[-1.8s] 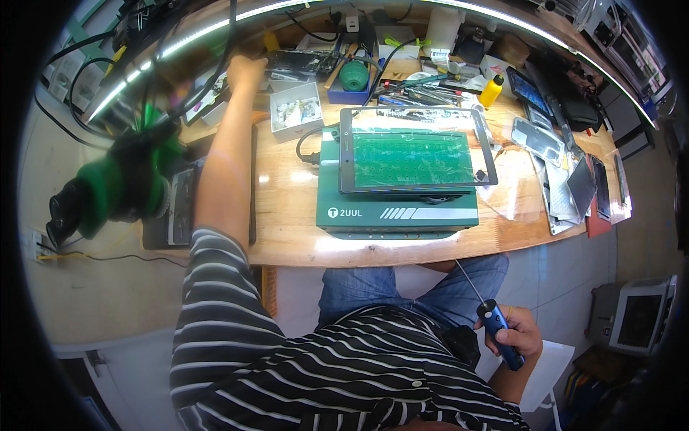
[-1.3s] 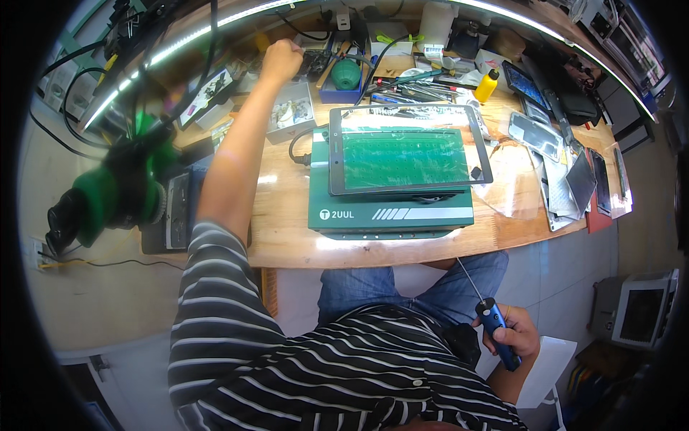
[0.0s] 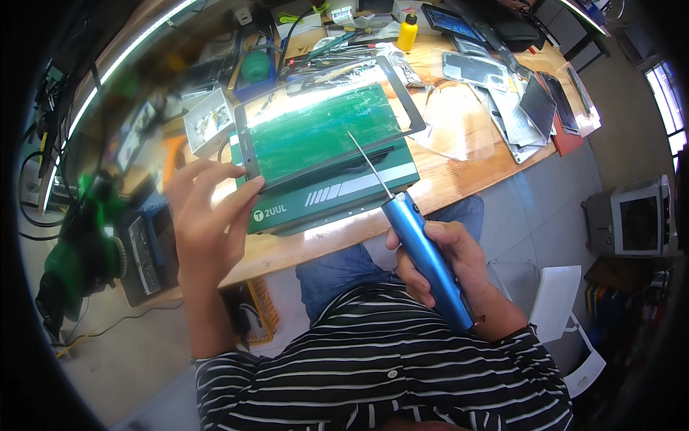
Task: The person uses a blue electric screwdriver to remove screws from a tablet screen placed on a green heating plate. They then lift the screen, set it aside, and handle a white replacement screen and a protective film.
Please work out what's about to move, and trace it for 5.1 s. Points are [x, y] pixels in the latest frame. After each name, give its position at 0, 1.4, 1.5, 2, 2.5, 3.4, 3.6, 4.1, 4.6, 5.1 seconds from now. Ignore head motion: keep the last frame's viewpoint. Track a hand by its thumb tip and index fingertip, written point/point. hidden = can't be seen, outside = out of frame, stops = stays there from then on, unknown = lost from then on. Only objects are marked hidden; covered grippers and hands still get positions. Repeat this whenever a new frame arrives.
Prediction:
blue electric screwdriver: [426, 259] [353, 268] [354, 265] [359, 286] [404, 275] [389, 252] [425, 230] [467, 178] [421, 135] [393, 123]
tablet front glass with white and black bezel: [326, 122] [329, 123] [331, 123] [330, 120] [331, 119] [332, 121] [333, 121] [323, 122] [299, 116] [282, 121]
left hand: [249, 199]/[255, 182] [246, 200]/[247, 186] [250, 204]/[250, 187] [267, 211]/[264, 191] [295, 209]/[295, 174] [242, 116]/[231, 104] [248, 107]/[243, 115] [242, 104]/[236, 99] [261, 81]/[263, 60] [365, 59]/[350, 66]
right hand: [431, 215]/[386, 243] [341, 226]/[309, 258] [342, 223]/[306, 254] [347, 250]/[318, 277] [407, 236]/[364, 262] [386, 207]/[345, 238] [426, 183]/[381, 210] [444, 163]/[448, 155] [420, 107]/[403, 110] [390, 96]/[373, 102]

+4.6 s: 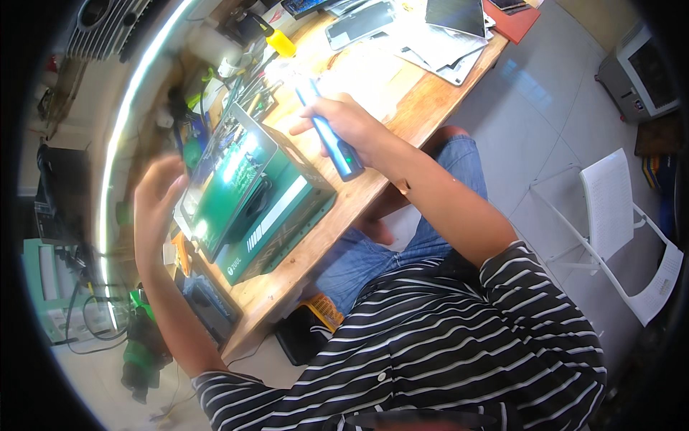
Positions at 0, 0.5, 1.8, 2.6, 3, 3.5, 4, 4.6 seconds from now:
blue electric screwdriver: [328, 129] [307, 132] [258, 141] [351, 137] [313, 122] [320, 138] stops
tablet front glass with white and black bezel: [231, 178] [225, 187] [204, 185] [205, 276] [288, 241] [324, 195] [475, 178] [528, 154]
left hand: [183, 180]/[179, 162] [239, 106]/[240, 115] [171, 81]/[184, 97] [228, 339]/[203, 300] [271, 318]/[250, 282] [323, 283]/[285, 233] [425, 229]/[429, 203] [441, 141]/[462, 100]
right hand: [304, 110]/[302, 118] [281, 116]/[282, 125] [220, 158]/[228, 137] [322, 121]/[339, 119] [307, 133]/[324, 113] [349, 107]/[333, 122] [533, 148]/[505, 127] [557, 145]/[545, 134]

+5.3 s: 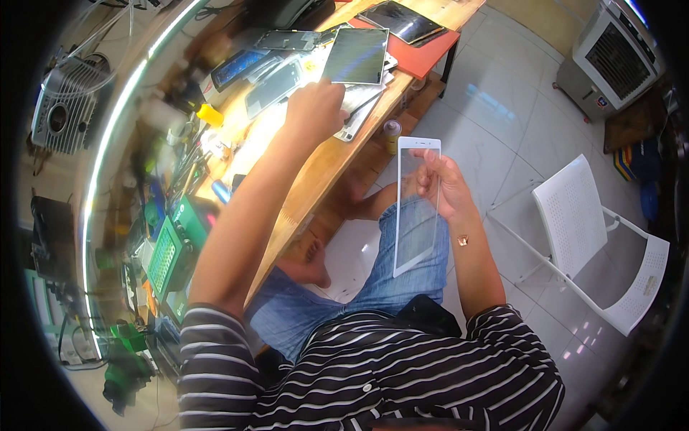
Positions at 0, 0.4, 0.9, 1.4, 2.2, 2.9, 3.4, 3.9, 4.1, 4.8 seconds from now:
tablet front glass with white and black bezel: [418, 205] [396, 193] [395, 195] [384, 165] [436, 34] [410, 18] stops
stack of sheets topped by a dark display panel: [353, 65] [354, 62] [352, 35] [346, 28] [351, 29] [341, 19] [341, 17] [342, 18] [345, 20] [347, 39]
protective film pack with white label: hidden hidden [349, 80] [349, 80] [349, 80] [349, 80] [338, 78] [353, 66] [367, 75] [429, 101]
left hand: [343, 115]/[333, 103] [344, 110]/[332, 102] [324, 73]/[321, 64] [310, 50]/[311, 43] [324, 69]/[319, 59] [315, 41]/[313, 40] [315, 38]/[313, 34] [318, 41]/[316, 37] [321, 45]/[321, 42] [351, 93]/[335, 83]
right hand: [434, 148]/[416, 158] [417, 130]/[401, 152] [410, 116]/[392, 148] [394, 95]/[392, 123] [486, 23]/[479, 23] [431, 28]/[444, 31] [366, 82]/[392, 80] [396, 45]/[390, 55] [402, 73]/[404, 70] [476, 106]/[473, 103]

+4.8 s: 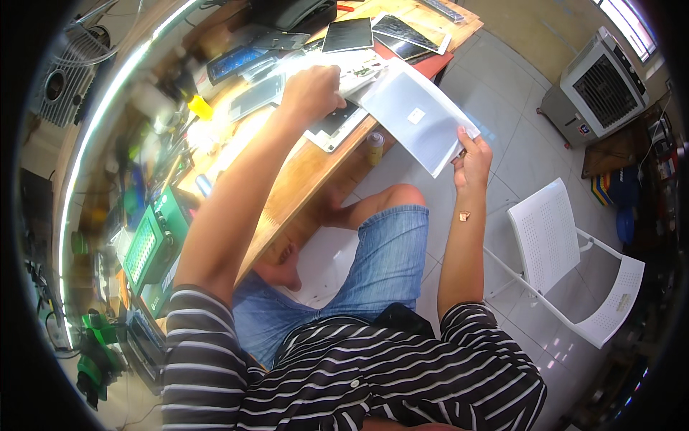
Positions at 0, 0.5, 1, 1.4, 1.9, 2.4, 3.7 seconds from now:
stack of sheets topped by a dark display panel: [347, 48] [343, 50] [343, 50] [343, 50] [343, 50] [342, 34] [349, 34]
protective film pack with white label: [418, 116] [434, 121] [434, 117] [439, 103] [444, 108] [438, 110] [349, 55]
translucent plastic sheet: hidden [303, 76] [257, 57] [231, 31] [273, 72] [254, 70] [234, 82]
left hand: [342, 101]/[328, 90] [300, 67]/[281, 64] [250, 36]/[223, 42] [238, 39]/[240, 23] [328, 107]/[324, 105] [306, 53]/[299, 54] [314, 89]/[294, 92]
right hand: [461, 125]/[459, 123] [481, 135]/[478, 130] [480, 133]/[476, 128] [486, 125]/[480, 119] [490, 133]/[482, 125] [482, 133]/[476, 125] [390, 40]/[384, 40]

